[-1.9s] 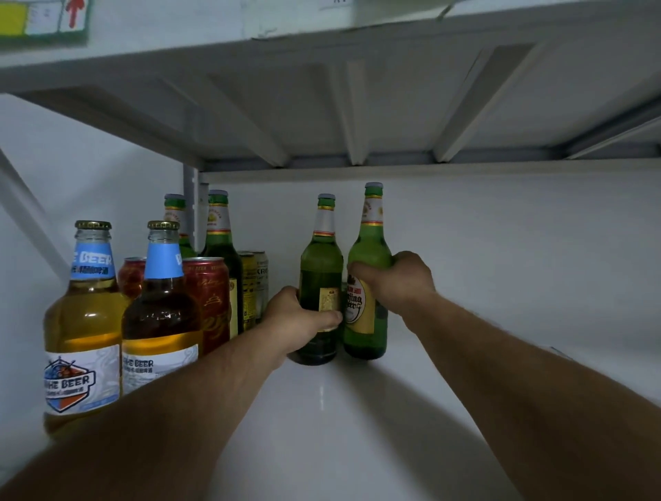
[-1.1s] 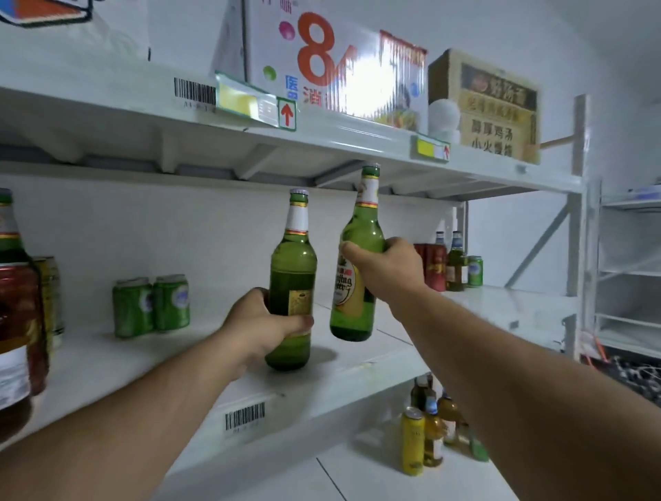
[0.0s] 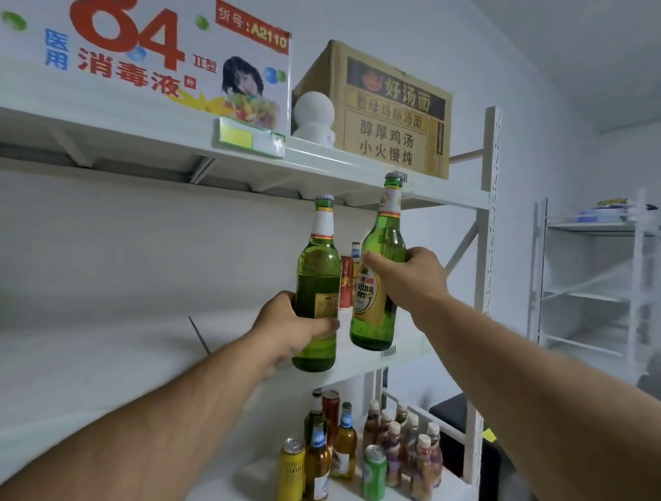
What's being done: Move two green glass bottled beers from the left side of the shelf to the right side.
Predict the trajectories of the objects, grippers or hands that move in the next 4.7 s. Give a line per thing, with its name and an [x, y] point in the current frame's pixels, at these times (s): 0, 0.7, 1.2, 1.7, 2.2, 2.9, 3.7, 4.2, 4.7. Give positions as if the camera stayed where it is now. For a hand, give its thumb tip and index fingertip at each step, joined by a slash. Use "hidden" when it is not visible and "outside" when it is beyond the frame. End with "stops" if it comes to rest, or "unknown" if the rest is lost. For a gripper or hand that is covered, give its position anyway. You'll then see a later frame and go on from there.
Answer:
green glass beer bottle: [317, 294] [315, 278] [303, 268] [299, 267] [293, 270] [301, 273] [323, 272] stops
green glass beer bottle: [379, 273] [351, 264] [322, 259] [304, 268] [303, 269] [311, 269] hidden hidden hidden
left hand: [342, 325]/[319, 306] [331, 298]/[314, 286] [313, 287]/[297, 277] [301, 288]/[287, 278] [296, 292]/[281, 283] [303, 294]/[288, 285] [327, 289]/[313, 281] stops
right hand: [364, 252]/[383, 261] [341, 250]/[354, 257] [314, 249]/[325, 254] [296, 259]/[304, 263] [295, 261]/[302, 265] [313, 261]/[319, 265] [335, 302]/[337, 295] [337, 303]/[349, 295] [337, 307]/[344, 297]

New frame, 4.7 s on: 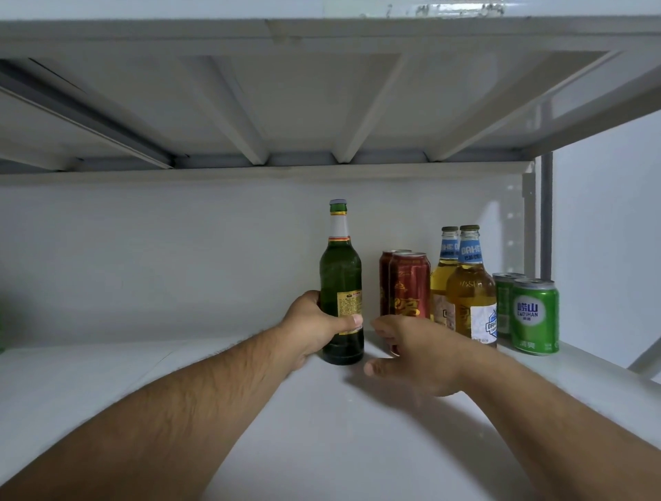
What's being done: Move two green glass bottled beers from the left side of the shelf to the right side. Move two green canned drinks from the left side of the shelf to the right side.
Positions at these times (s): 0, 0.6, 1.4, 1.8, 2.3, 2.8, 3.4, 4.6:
left hand: [365, 323]/[343, 306] [252, 360]/[237, 304] unknown
right hand: [359, 367]/[376, 347] [296, 377]/[314, 344] outside outside outside outside outside outside

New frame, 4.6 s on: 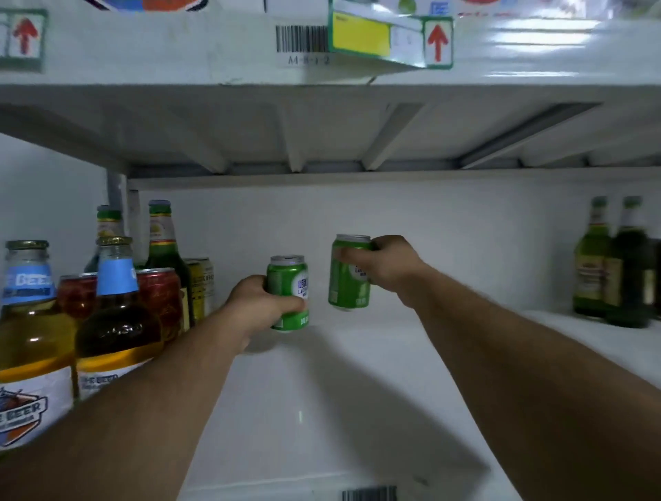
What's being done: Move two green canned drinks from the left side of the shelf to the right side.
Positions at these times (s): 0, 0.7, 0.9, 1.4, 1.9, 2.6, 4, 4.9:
green drink can: [288, 293] [557, 351] outside outside outside outside outside outside
green drink can: [350, 272] outside outside outside outside outside outside outside
left hand: [305, 308]/[295, 293] [610, 387]/[559, 350] outside outside outside outside outside outside
right hand: [336, 252]/[351, 262] outside outside outside outside outside outside outside

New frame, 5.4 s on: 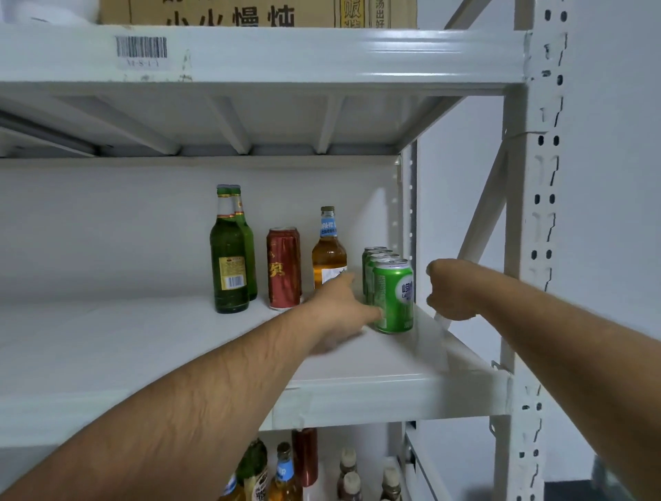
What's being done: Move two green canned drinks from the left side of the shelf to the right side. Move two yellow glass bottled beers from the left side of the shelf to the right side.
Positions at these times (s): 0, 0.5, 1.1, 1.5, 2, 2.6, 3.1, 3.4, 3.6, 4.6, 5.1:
left hand: [385, 311]/[360, 279] [63, 354]/[63, 298] outside outside outside outside outside outside outside outside outside
right hand: [437, 293]/[442, 294] [84, 350]/[116, 314] outside outside outside outside outside outside outside outside outside

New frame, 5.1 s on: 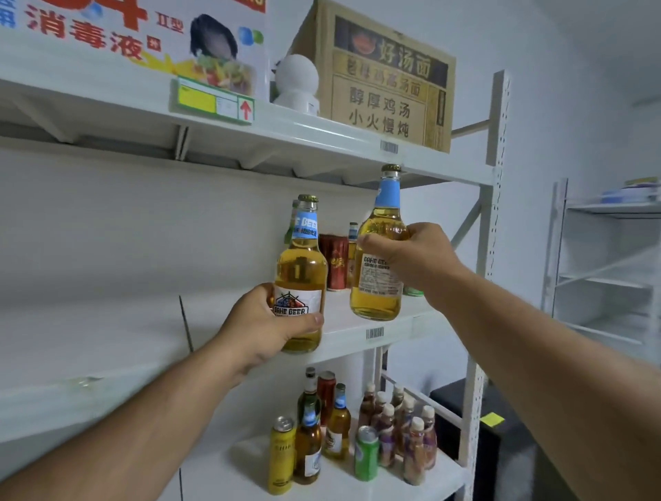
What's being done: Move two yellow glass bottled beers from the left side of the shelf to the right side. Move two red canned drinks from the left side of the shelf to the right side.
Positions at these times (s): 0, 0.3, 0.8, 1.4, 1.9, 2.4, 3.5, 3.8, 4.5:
yellow beer bottle with blue neck label: [301, 283] [340, 269] [362, 252] [377, 249] [383, 252] [403, 257] [419, 266] [421, 265] [427, 267]
yellow beer bottle with blue neck label: [380, 252] [403, 252] [394, 254] [370, 266] [367, 266] stops
left hand: [322, 321]/[302, 296] [357, 299]/[338, 281] [373, 276]/[355, 263] [382, 268]/[359, 262] [383, 273]/[362, 265] [397, 279]/[377, 268] [413, 286]/[392, 277] [414, 286]/[394, 276] [304, 319]/[259, 289]
right hand: [358, 236]/[376, 244] [388, 240]/[402, 244] [385, 245]/[399, 248] [371, 260]/[378, 259] [373, 260]/[380, 260] [398, 256]/[399, 249] [427, 267]/[419, 250] [427, 268]/[420, 251] [341, 312]/[316, 282]

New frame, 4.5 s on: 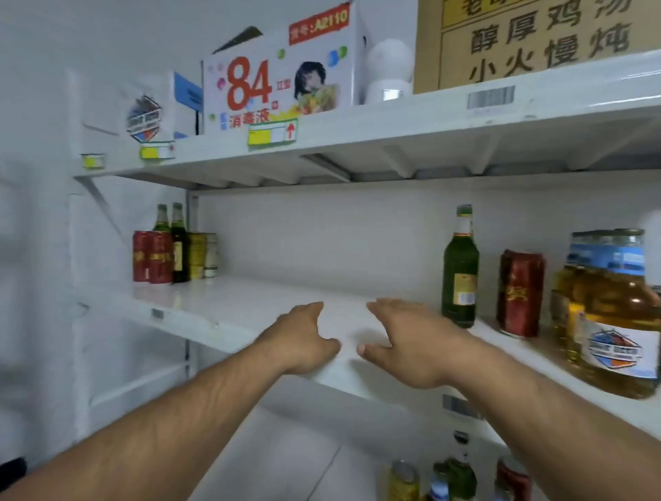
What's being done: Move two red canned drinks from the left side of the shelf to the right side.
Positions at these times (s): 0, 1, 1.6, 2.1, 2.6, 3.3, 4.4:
tall red drink can: [140, 256] [140, 256] [140, 256] [140, 256] [139, 256] [144, 254] [242, 274]
tall red drink can: [160, 257] [160, 257] [160, 257] [160, 257] [164, 258] [176, 250] [267, 258]
left hand: [341, 337]/[320, 294] [96, 315]/[89, 290] [119, 285]/[114, 263] [129, 273]/[127, 264] [145, 268]/[147, 259] [146, 265]/[152, 254] [243, 297]/[258, 279]
right hand: [353, 339]/[363, 299] [108, 304]/[138, 279] [134, 282]/[157, 264] [136, 263]/[162, 256] [138, 238]/[151, 242] [151, 229]/[167, 234] [236, 224]/[250, 230]

